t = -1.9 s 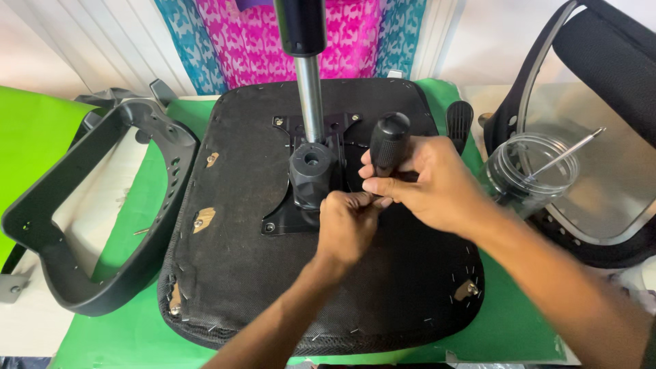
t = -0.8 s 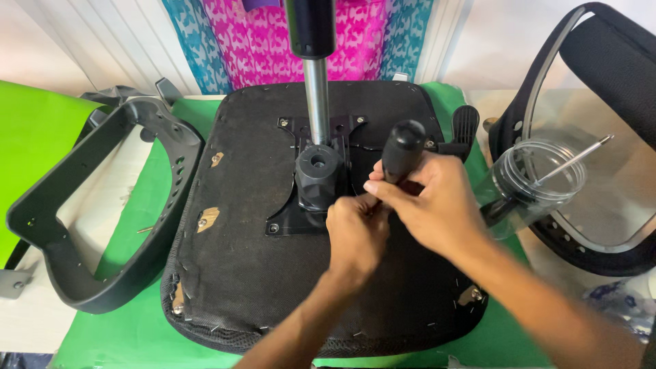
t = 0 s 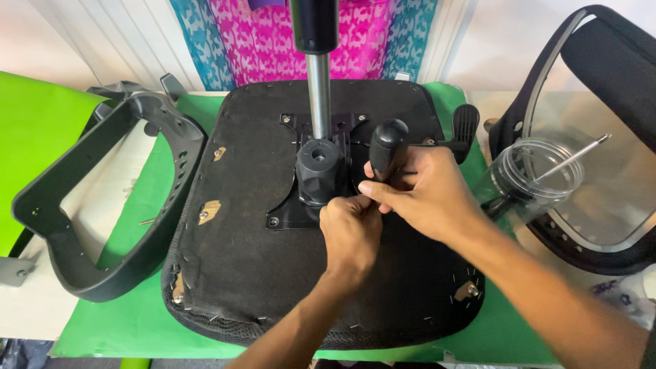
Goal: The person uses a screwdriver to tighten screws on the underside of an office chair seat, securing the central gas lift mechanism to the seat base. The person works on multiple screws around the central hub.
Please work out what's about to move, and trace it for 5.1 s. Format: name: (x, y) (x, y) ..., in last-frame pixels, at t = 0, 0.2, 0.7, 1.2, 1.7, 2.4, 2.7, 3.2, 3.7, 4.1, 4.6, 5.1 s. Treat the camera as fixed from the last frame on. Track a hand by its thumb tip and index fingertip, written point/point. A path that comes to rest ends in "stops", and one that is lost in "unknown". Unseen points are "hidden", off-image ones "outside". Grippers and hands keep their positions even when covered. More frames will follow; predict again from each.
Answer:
black-handled screwdriver: (383, 164) (396, 163) (412, 164) (420, 150) (438, 147) (439, 149) (436, 147) (431, 148) (427, 150) (426, 159) (412, 146) (416, 154)
left hand: (373, 204)/(380, 208) (381, 200)/(383, 206) (397, 204)/(395, 213) (386, 200)/(374, 180) (375, 224)/(370, 217) (366, 223)/(365, 211) (366, 226)/(366, 212) (358, 215)/(380, 188) (363, 212)/(384, 186) (376, 214)/(390, 198) (391, 196)/(398, 191) (400, 196)/(393, 204)
right hand: (363, 185)/(368, 173) (368, 188)/(374, 176) (395, 202)/(387, 195) (383, 169)/(392, 163) (402, 159)/(410, 159) (399, 167)/(412, 164) (398, 162)/(410, 160) (389, 159)/(403, 163) (386, 165)/(402, 167) (386, 175)/(402, 177) (388, 179)/(391, 160) (388, 182)/(395, 165)

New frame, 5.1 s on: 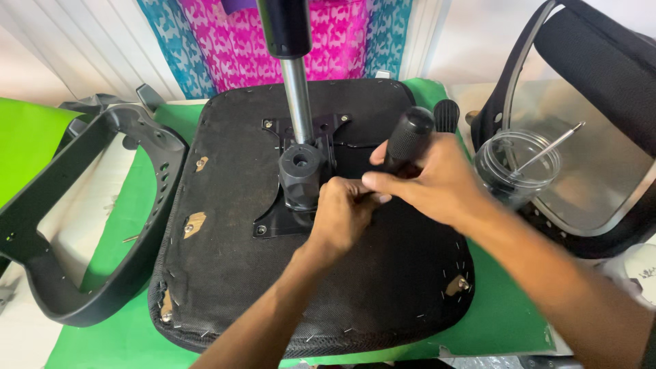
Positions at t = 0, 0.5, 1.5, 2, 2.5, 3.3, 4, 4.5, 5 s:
black-handled screwdriver: (400, 154) (402, 155) (394, 161) (388, 155) (410, 157) (407, 158) (391, 158) (398, 190) (387, 163)
left hand: (387, 196)/(380, 204) (385, 200)/(384, 201) (388, 201)/(381, 208) (383, 191)/(375, 190) (392, 200)/(380, 209) (391, 199)/(388, 204) (371, 205)/(377, 205) (381, 221)/(373, 221) (369, 208)/(377, 210)
right hand: (373, 183)/(379, 166) (386, 187)/(376, 169) (378, 200)/(375, 183) (372, 188)/(378, 173) (393, 192)/(381, 178) (384, 195)/(378, 183) (363, 182)/(367, 172) (383, 224)/(363, 215) (361, 186)/(371, 175)

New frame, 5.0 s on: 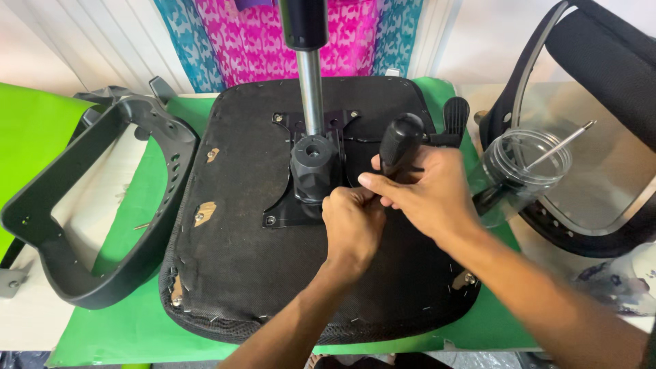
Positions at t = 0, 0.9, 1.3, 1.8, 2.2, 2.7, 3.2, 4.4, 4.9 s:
black-handled screwdriver: (394, 158) (398, 168) (386, 157) (394, 162) (394, 153) (409, 174) (397, 151) (402, 161) (408, 153)
left hand: (375, 202)/(383, 205) (385, 201)/(389, 203) (378, 196)/(387, 198) (384, 200)/(390, 202) (387, 190)/(392, 193) (392, 206)/(396, 208) (383, 197)/(388, 198) (391, 202)/(397, 202) (391, 194)/(400, 197)
right hand: (368, 180)/(378, 169) (383, 200)/(368, 185) (367, 183)/(363, 171) (380, 196)/(368, 189) (372, 183)/(375, 166) (392, 206)/(375, 194) (372, 178)/(371, 163) (386, 200)/(377, 189) (387, 189)/(376, 172)

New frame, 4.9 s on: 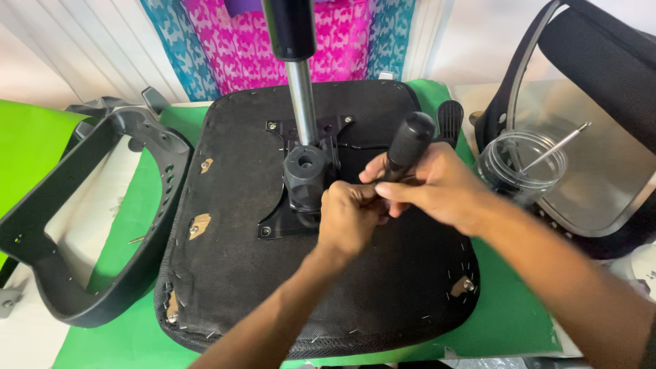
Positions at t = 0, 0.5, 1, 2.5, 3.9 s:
left hand: (386, 197)/(395, 200) (386, 197)/(390, 198) (388, 198)/(385, 199) (376, 205)/(377, 208) (381, 198)/(383, 201)
right hand: (382, 193)/(370, 176) (378, 186)/(370, 175) (385, 190)/(370, 177) (366, 194)/(368, 180) (372, 190)/(366, 179)

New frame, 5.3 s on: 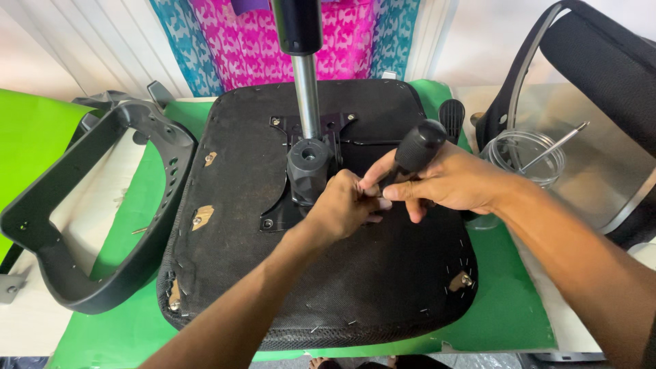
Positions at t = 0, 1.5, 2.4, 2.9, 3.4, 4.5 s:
black-handled screwdriver: (409, 160) (399, 153) (401, 150) (410, 165) (396, 147) (410, 150)
left hand: (388, 203)/(386, 209) (382, 196)/(388, 192) (381, 192)/(385, 197) (391, 205)/(389, 208) (378, 198)/(382, 199) (388, 190)/(388, 197)
right hand: (387, 198)/(369, 186) (375, 183)/(376, 168) (374, 178)/(379, 164) (390, 200)/(379, 194) (374, 174)/(375, 163) (376, 177)/(382, 169)

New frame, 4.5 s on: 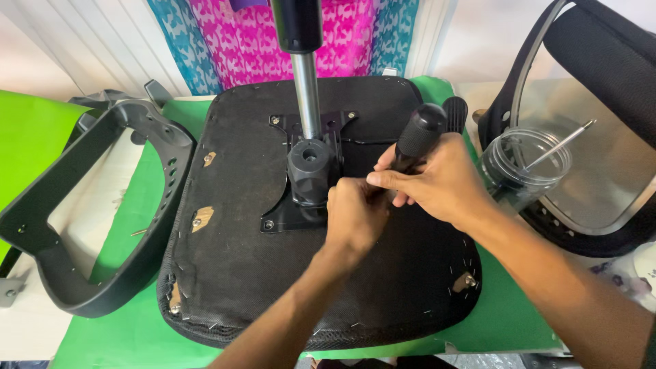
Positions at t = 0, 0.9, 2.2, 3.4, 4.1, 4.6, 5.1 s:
black-handled screwdriver: (409, 150) (409, 144) (403, 157) (406, 152) (392, 163) (403, 156) (400, 154)
right hand: (375, 178)/(381, 170) (380, 175)/(387, 163) (386, 188)/(371, 172) (390, 191)/(379, 184) (381, 197)/(371, 180) (387, 187)/(376, 166) (387, 188)/(374, 177)

